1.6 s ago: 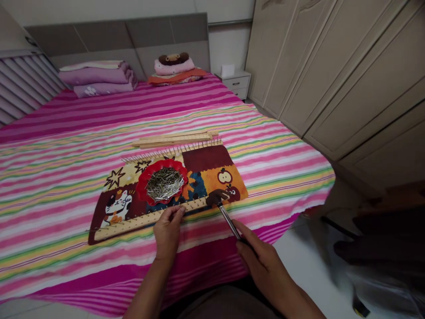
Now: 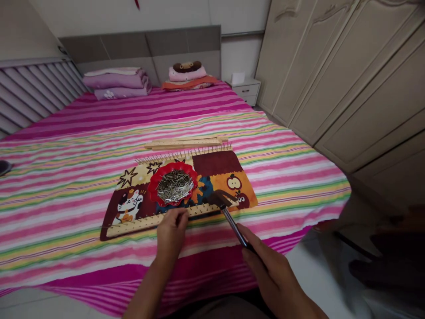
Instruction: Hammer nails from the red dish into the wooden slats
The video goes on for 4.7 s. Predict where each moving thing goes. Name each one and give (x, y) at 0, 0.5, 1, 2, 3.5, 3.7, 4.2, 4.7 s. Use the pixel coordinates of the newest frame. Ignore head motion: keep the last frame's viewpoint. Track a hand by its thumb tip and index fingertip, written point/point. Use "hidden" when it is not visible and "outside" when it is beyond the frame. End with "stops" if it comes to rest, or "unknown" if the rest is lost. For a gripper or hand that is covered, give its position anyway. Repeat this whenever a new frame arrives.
claw hammer with steel shaft and black grip: (234, 227) (240, 228) (238, 229) (236, 233) (237, 233) (238, 233) (218, 230) (211, 227)
small steel nail: hidden hidden (169, 191) (154, 230) (185, 212) (186, 211) (189, 214) (189, 214)
left hand: (185, 211)/(187, 211) (173, 200)/(176, 201) (169, 191)/(168, 194) (151, 234)/(151, 240) (187, 213)/(186, 212) (187, 213)/(187, 212) (189, 215)/(191, 215) (190, 215)/(191, 216)
right hand: (245, 251)/(235, 223) (248, 251)/(240, 225) (247, 251)/(238, 226) (245, 257)/(237, 230) (246, 254)/(238, 228) (246, 254)/(238, 228) (228, 249)/(216, 225) (223, 248)/(210, 223)

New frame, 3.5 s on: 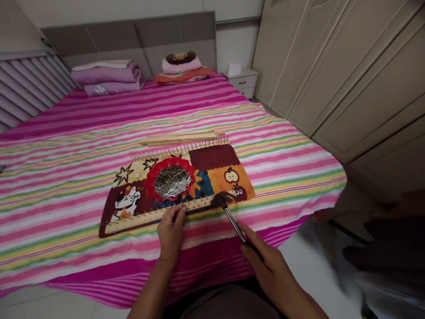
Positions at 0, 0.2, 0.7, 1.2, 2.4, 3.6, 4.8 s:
claw hammer with steel shaft and black grip: (234, 225) (235, 225) (215, 223) (208, 220) (237, 217) (230, 221) (224, 219)
small steel nail: hidden hidden hidden hidden (165, 184) (181, 209) hidden
left hand: (185, 208)/(184, 207) (185, 208)/(185, 207) (187, 210)/(189, 210) (187, 210)/(189, 210) (166, 185)/(165, 188) (181, 210)/(182, 211) (171, 210)/(173, 208)
right hand: (243, 244)/(236, 220) (243, 244)/(235, 220) (226, 240)/(214, 218) (220, 240)/(207, 216) (245, 236)/(238, 214) (239, 240)/(230, 219) (233, 240)/(225, 215)

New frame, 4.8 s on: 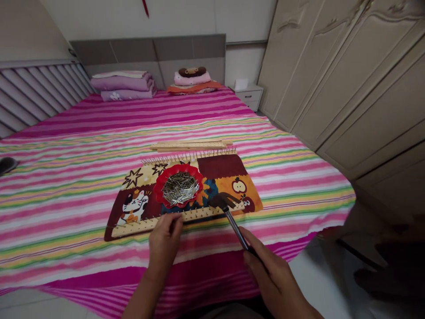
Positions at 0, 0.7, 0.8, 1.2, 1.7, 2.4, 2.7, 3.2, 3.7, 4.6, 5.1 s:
claw hammer with steel shaft and black grip: (236, 229) (242, 231) (242, 231) (238, 234) (238, 237) (235, 238) (226, 236) (202, 235) (228, 233) (232, 236) (230, 238)
small steel nail: hidden (175, 193) (174, 193) (172, 216) (180, 218) (183, 215) (186, 216) (184, 220) hidden hidden hidden
left hand: (180, 216)/(181, 215) (175, 194)/(175, 198) (176, 194)/(174, 196) (169, 219)/(170, 214) (181, 223)/(179, 218) (184, 217)/(181, 217) (186, 218)/(185, 218) (185, 220)/(186, 222) (179, 218)/(181, 214) (172, 194)/(172, 198) (164, 210)/(164, 204)
right hand: (245, 253)/(237, 225) (251, 252)/(242, 228) (251, 253)/(243, 228) (248, 256)/(240, 231) (247, 257)/(238, 233) (245, 259)/(235, 233) (237, 259)/(227, 233) (214, 256)/(200, 231) (238, 256)/(229, 228) (241, 258)/(232, 232) (239, 260)/(230, 235)

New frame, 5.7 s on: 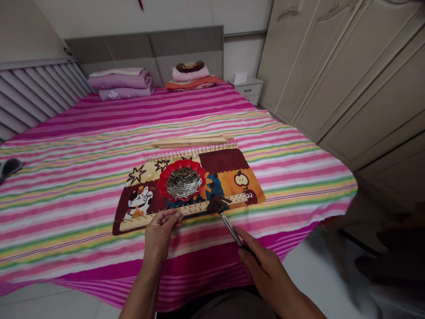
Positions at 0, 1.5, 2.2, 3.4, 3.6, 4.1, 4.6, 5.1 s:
claw hammer with steel shaft and black grip: (231, 229) (204, 223) (235, 227) (232, 229) (232, 229) (228, 230) stops
left hand: (181, 212)/(176, 210) (184, 214)/(184, 215) (178, 187)/(175, 191) (178, 211)/(176, 212) stops
right hand: (241, 249)/(232, 226) (217, 242)/(204, 218) (243, 247)/(236, 224) (242, 250)/(234, 225) (241, 249)/(233, 225) (238, 251)/(229, 226) (237, 250)/(228, 226) (236, 251)/(226, 228)

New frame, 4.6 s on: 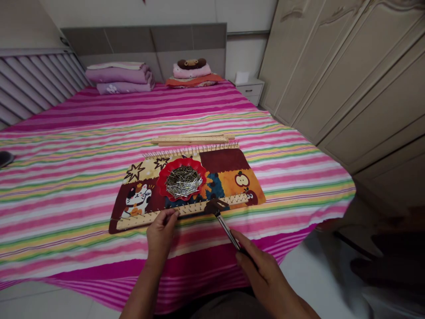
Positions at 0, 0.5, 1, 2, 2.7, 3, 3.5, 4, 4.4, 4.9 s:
claw hammer with steel shaft and black grip: (228, 232) (227, 232) (227, 232) (226, 235) (224, 237) (225, 235) (224, 233) (197, 228) (197, 226) (233, 227)
small steel nail: (177, 211) (176, 210) (175, 211) (170, 218) (172, 218) (174, 214) (177, 212) (179, 214) (179, 213) hidden
left hand: (178, 213)/(176, 213) (177, 212)/(176, 212) (176, 212)/(173, 213) (171, 218)/(164, 216) (171, 221)/(168, 216) (175, 214)/(172, 214) (178, 213)/(176, 214) (178, 216)/(180, 216) (178, 215)/(180, 215) (171, 193)/(172, 195)
right hand: (238, 252)/(229, 227) (237, 253)/(227, 229) (237, 254)/(228, 230) (235, 256)/(227, 230) (234, 257)/(224, 233) (234, 256)/(225, 231) (234, 254)/(225, 230) (209, 244)/(196, 222) (210, 245)/(197, 221) (242, 248)/(235, 223)

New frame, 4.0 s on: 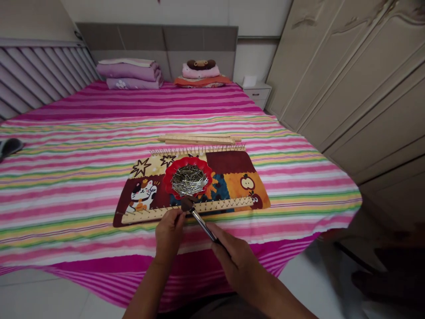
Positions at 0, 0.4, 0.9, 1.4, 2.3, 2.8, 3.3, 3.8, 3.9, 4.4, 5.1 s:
claw hammer with steel shaft and black grip: (205, 227) (204, 225) (240, 228) (236, 230) (234, 235) (233, 236) (233, 235) (229, 234) (228, 233) (197, 226) (231, 233)
small steel nail: hidden hidden hidden (177, 186) (167, 249) (169, 243) (174, 210) (177, 210) (177, 210) (179, 213) hidden
left hand: (183, 213)/(185, 214) (183, 213)/(185, 213) (178, 190)/(178, 192) (177, 187)/(175, 193) (168, 254)/(165, 258) (169, 246)/(167, 250) (175, 211)/(173, 211) (177, 211)/(176, 212) (177, 212)/(176, 213) (177, 214)/(179, 215) (172, 195)/(174, 194)
right hand: (216, 244)/(203, 220) (217, 245)/(204, 220) (248, 251)/(241, 225) (246, 253)/(239, 228) (242, 257)/(235, 231) (241, 257)/(234, 231) (240, 255)/(233, 229) (238, 255)/(231, 230) (236, 254)/(229, 229) (207, 245)/(195, 222) (240, 257)/(233, 230)

